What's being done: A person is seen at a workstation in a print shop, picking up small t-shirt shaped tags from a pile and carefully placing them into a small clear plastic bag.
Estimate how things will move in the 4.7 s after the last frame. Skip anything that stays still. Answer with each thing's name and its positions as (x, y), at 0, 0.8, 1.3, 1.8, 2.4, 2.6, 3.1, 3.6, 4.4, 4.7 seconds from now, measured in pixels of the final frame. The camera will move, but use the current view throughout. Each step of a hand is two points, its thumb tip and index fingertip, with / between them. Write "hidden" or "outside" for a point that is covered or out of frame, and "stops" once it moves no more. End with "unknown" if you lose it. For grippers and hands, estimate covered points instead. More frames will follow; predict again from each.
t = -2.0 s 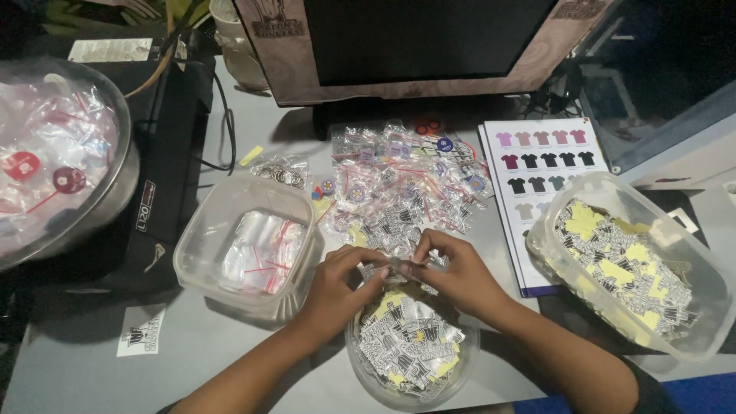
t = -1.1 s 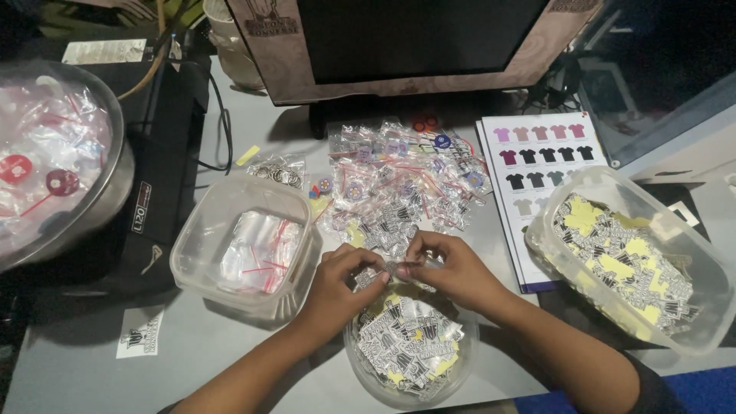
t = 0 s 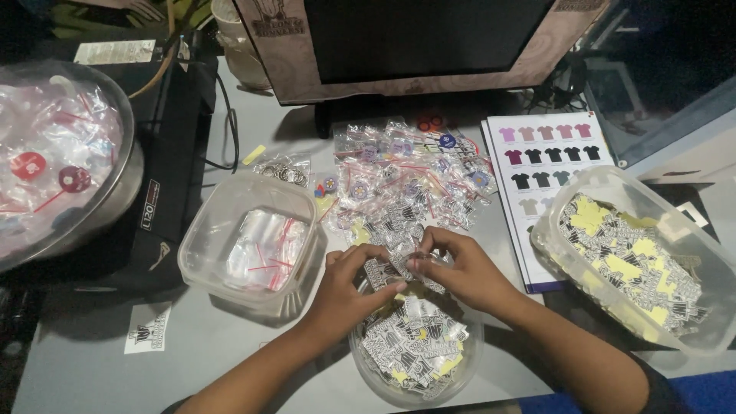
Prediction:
left hand: (401, 289)/(388, 262) (397, 288)/(393, 259) (404, 295)/(401, 251) (401, 290)/(398, 255) (408, 295)/(405, 269) (413, 300)/(407, 268) (393, 280)/(401, 254) (390, 275)/(393, 252) (390, 271)/(394, 248) (389, 269)/(390, 247)
right hand: (409, 262)/(424, 264) (408, 268)/(408, 273) (409, 267)/(415, 274) (405, 273)/(409, 277) (407, 276)/(420, 283) (404, 278)/(420, 280) (413, 266)/(424, 270) (421, 264)/(419, 264) (417, 267)/(418, 266) (415, 264)/(419, 269)

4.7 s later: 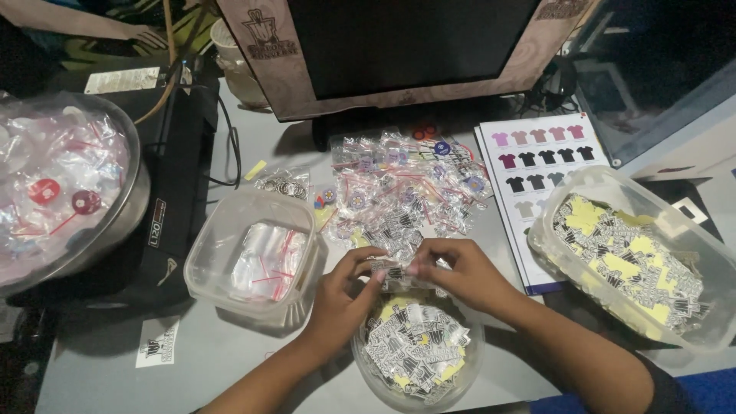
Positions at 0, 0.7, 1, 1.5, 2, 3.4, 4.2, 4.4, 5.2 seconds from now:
small clear zip bag: (394, 274) (433, 211) hidden hidden hidden hidden hidden hidden hidden
small clear zip bag: hidden hidden hidden hidden hidden (409, 253) (401, 241) (400, 241) (390, 249)
left hand: (384, 276)/(384, 255) (376, 278)/(379, 255) (384, 311)/(387, 289) (249, 241)/(251, 223) (249, 266)/(266, 240) (396, 253)/(378, 259) (387, 245)/(378, 223) (383, 241)/(383, 229) (394, 249)/(391, 243)
right hand: (410, 270)/(415, 275) (437, 211)/(437, 175) (444, 212)/(439, 198) (415, 267)/(430, 232) (451, 268)/(444, 248) (422, 247)/(422, 245) (423, 231)/(419, 229) (421, 236)/(419, 232) (404, 251)/(405, 244)

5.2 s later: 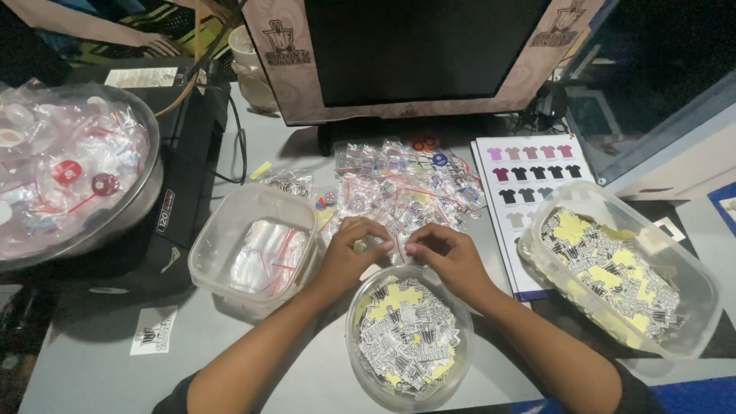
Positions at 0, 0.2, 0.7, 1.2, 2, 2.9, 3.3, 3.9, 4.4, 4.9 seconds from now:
small clear zip bag: (390, 247) (387, 248) (387, 250) (388, 248) (386, 245) (386, 239) (388, 251) (386, 249) (372, 238) (373, 237)
left hand: (393, 248)/(391, 242) (389, 245)/(385, 242) (394, 248)/(389, 246) (403, 270)/(397, 232) (403, 267)/(400, 229) (403, 266)/(392, 215) (403, 273)/(404, 233) (404, 274)/(403, 228) (390, 251)/(383, 221) (392, 249)/(386, 224)
right hand: (403, 249)/(404, 243) (409, 247)/(409, 242) (403, 255)/(403, 250) (409, 248)/(407, 249) (411, 250)/(403, 249) (419, 237)/(404, 246) (411, 250)/(399, 254) (409, 253)/(397, 253) (415, 273)/(413, 261) (409, 296)/(405, 296)

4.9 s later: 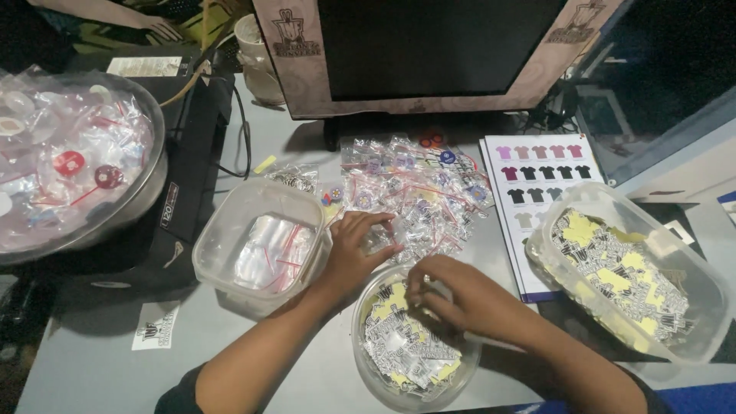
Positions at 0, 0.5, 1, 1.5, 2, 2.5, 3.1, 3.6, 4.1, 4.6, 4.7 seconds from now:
small clear zip bag: (382, 236) (390, 239) (390, 239) (396, 244) (393, 240) (394, 243) stops
black-and-white printed t-shirt tag: (416, 294) (415, 236) (409, 235) (412, 240) (404, 239) (404, 242) (402, 240) hidden hidden hidden hidden
left hand: (402, 248)/(396, 223) (405, 256)/(401, 221) (402, 255)/(401, 222) (407, 256)/(407, 226) (405, 256)/(404, 222) (406, 259)/(408, 227) stops
right hand: (419, 297)/(414, 297) (408, 246)/(414, 239) (410, 245)/(412, 240) (411, 254)/(417, 248) (410, 239)/(408, 240) (411, 242)/(405, 236) (401, 247)/(397, 235) (405, 240)/(402, 235) (400, 245)/(402, 235) (406, 249)/(398, 237) (407, 247)/(401, 234)

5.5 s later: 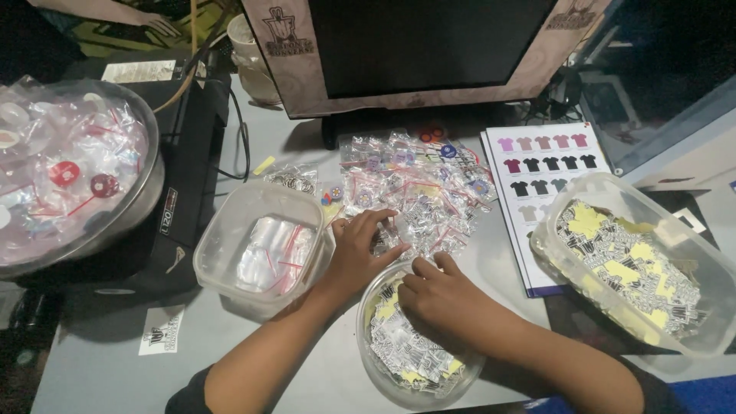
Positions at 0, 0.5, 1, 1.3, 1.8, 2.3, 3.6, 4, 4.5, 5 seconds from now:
small clear zip bag: (388, 233) (389, 233) (392, 235) (396, 238) (401, 243) (402, 244) (391, 236) stops
black-and-white printed t-shirt tag: hidden (421, 253) (418, 216) (411, 231) (411, 239) (410, 241) (402, 237) stops
left hand: (407, 248)/(397, 219) (409, 252)/(397, 215) (410, 254)/(398, 216) (411, 257)/(401, 219) (411, 259)/(409, 222) (415, 263)/(411, 228) (399, 242)/(394, 216) (402, 243)/(398, 235) (402, 243)/(399, 224) (403, 246)/(401, 230)
right hand: (404, 300)/(417, 300) (423, 254)/(415, 247) (418, 225)/(420, 221) (410, 240)/(407, 228) (413, 246)/(407, 231) (409, 249)/(407, 236) (409, 241)/(404, 231) (404, 241)/(404, 232) (418, 237)/(419, 232) (416, 248)/(418, 239)

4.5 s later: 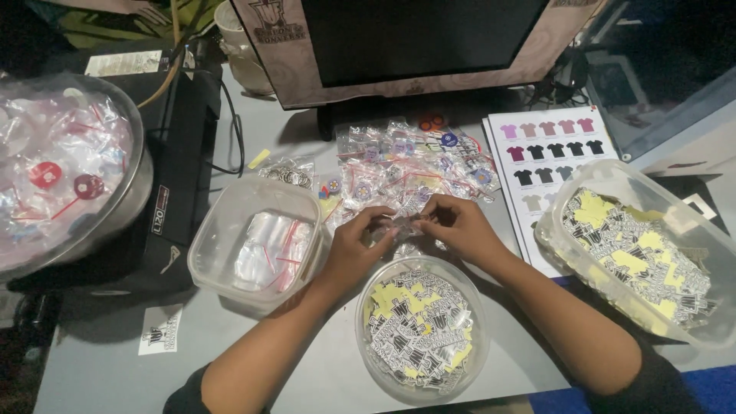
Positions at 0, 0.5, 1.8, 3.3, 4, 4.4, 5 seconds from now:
black-and-white printed t-shirt tag: hidden hidden hidden hidden (410, 266) (422, 204) (410, 222)
left hand: (402, 237)/(398, 217) (403, 240)/(400, 223) (401, 236)/(401, 214) (404, 241)/(391, 206) (402, 236)/(387, 206) (406, 241)/(390, 206) (408, 246)/(401, 211)
right hand: (418, 230)/(419, 224) (417, 241)/(418, 231) (418, 233)/(419, 230) (401, 292)/(406, 283) (413, 265)/(407, 260) (432, 207)/(437, 200) (416, 223)/(417, 219)

